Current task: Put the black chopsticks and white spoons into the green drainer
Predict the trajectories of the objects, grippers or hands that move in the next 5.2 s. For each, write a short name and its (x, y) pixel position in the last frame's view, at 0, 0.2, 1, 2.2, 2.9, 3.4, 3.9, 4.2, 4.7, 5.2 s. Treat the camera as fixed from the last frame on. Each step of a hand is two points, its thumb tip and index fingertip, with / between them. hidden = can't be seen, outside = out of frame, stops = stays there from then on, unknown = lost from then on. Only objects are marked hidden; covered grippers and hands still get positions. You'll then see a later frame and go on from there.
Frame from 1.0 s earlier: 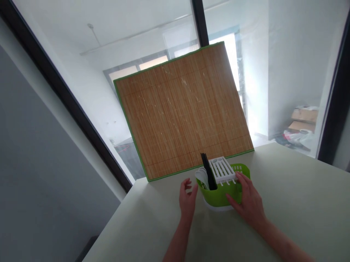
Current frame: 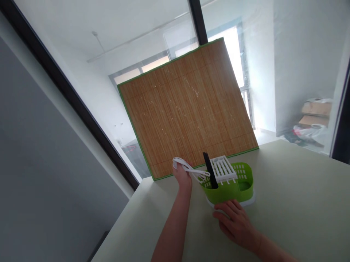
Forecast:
bunch of white spoons: (190, 169) (176, 178) (136, 226) (129, 248) stops
bunch of black chopsticks: (211, 171) (211, 171) (211, 171) (211, 171) (200, 167) (151, 205) (112, 234) (115, 244) outside (103, 257)
left hand: (179, 160)/(182, 161) (167, 165)/(171, 166) (141, 222)/(135, 226) (212, 162)/(213, 164) (190, 150)/(192, 154) unknown
right hand: (222, 219)/(215, 216) (222, 220)/(215, 219) (220, 222)/(216, 224) (221, 229)/(217, 231) (221, 233)/(218, 234) (221, 233)/(219, 237) (222, 233)/(218, 237) (222, 233)/(218, 236) (222, 231)/(219, 235) (220, 235)/(217, 236)

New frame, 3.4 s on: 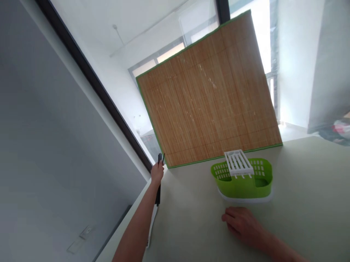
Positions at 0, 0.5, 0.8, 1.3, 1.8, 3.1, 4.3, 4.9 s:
green plastic drainer: (242, 181) (242, 181) (242, 181) (242, 181) (242, 181) (162, 175) stops
bunch of black chopsticks: (166, 188) (135, 207) (137, 215) (134, 228) (131, 221) stops

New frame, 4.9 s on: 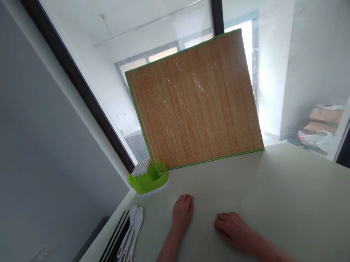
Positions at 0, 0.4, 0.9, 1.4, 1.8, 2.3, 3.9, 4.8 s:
bunch of white spoons: (132, 232) (132, 232) (132, 232) (132, 232) (132, 232) (132, 232) (132, 232) (134, 224)
bunch of black chopsticks: (116, 237) (116, 237) (116, 237) outside (102, 260) (104, 233) (252, 233) (252, 223)
left hand: (190, 203)/(193, 199) (190, 203)/(193, 200) (130, 224)/(125, 216) (119, 245)/(112, 244) (113, 248)/(111, 245) (108, 227)/(112, 225) outside/(271, 244) (131, 237)/(132, 235)
right hand: (220, 230)/(220, 232) (220, 229)/(221, 234) (222, 231)/(221, 236) (222, 230)/(220, 234) (221, 229)/(221, 235) (221, 225)/(216, 227) (239, 204)/(235, 198) (246, 255)/(242, 254)

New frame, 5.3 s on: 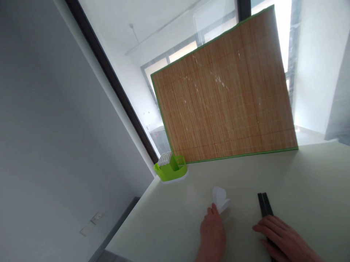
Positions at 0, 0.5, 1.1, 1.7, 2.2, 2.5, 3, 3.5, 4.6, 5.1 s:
green plastic drainer: (171, 168) (171, 168) (171, 168) (173, 168) (184, 171) (210, 171) (238, 174) stops
bunch of white spoons: (220, 204) (251, 218) (258, 226) stops
pair of black chopsticks: hidden hidden hidden hidden hidden hidden hidden hidden (301, 238) (301, 226)
left hand: (210, 221)/(213, 206) (245, 237)/(243, 219) (204, 187)/(201, 175) (171, 162)/(163, 157) (184, 158)/(176, 155) (210, 155)/(201, 150) (248, 169)/(236, 154) (243, 185)/(237, 179) (256, 226)/(250, 226) (249, 217)/(248, 221)
right hand: (264, 243)/(254, 231) (262, 245)/(257, 240) (264, 238)/(265, 240) (264, 225)/(268, 230) (264, 225)/(266, 229) (264, 224)/(268, 230) (266, 223)/(269, 229) (270, 219)/(277, 226) (287, 223)/(290, 226) (286, 201)/(287, 205)

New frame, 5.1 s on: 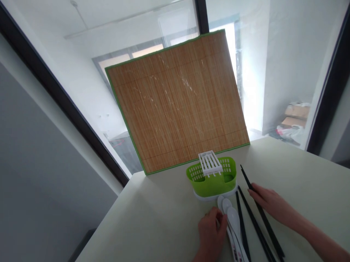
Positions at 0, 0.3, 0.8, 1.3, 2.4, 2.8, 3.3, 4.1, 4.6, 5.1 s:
pair of black chopsticks: (261, 210) (244, 192) (238, 193) (240, 192) (239, 200) (213, 174) (194, 157) (199, 160) stops
pair of black chopsticks: (256, 226) (256, 226) (256, 226) (256, 226) (256, 226) (256, 226) (256, 226) (256, 226) (273, 225) (274, 219)
left hand: (224, 216)/(223, 221) (223, 216)/(224, 216) (223, 215)/(225, 212) (230, 192)/(226, 181) (237, 190)/(239, 185) (204, 168)/(202, 163) (188, 145)/(187, 143) (201, 157)/(201, 161) (182, 174)/(181, 170) (195, 194)/(195, 188)
right hand: (249, 191)/(250, 194) (239, 188)/(241, 191) (238, 196)/(238, 201) (240, 195)/(233, 194) (236, 206)/(232, 211) (241, 199)/(232, 193) (239, 198)/(233, 194) (242, 190)/(240, 193) (255, 206)/(259, 206) (255, 197)/(257, 200)

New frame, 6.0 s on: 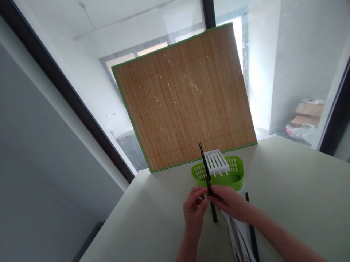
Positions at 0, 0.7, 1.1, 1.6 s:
pair of black chopsticks: (212, 200) (214, 205) (212, 202) (207, 187)
left hand: (207, 200)/(206, 192) (212, 194)/(213, 192) (208, 190)/(208, 187) (199, 175)/(197, 171)
right hand: (209, 198)/(214, 203) (211, 203)/(210, 206) (211, 207)/(215, 211) (218, 195)/(211, 187)

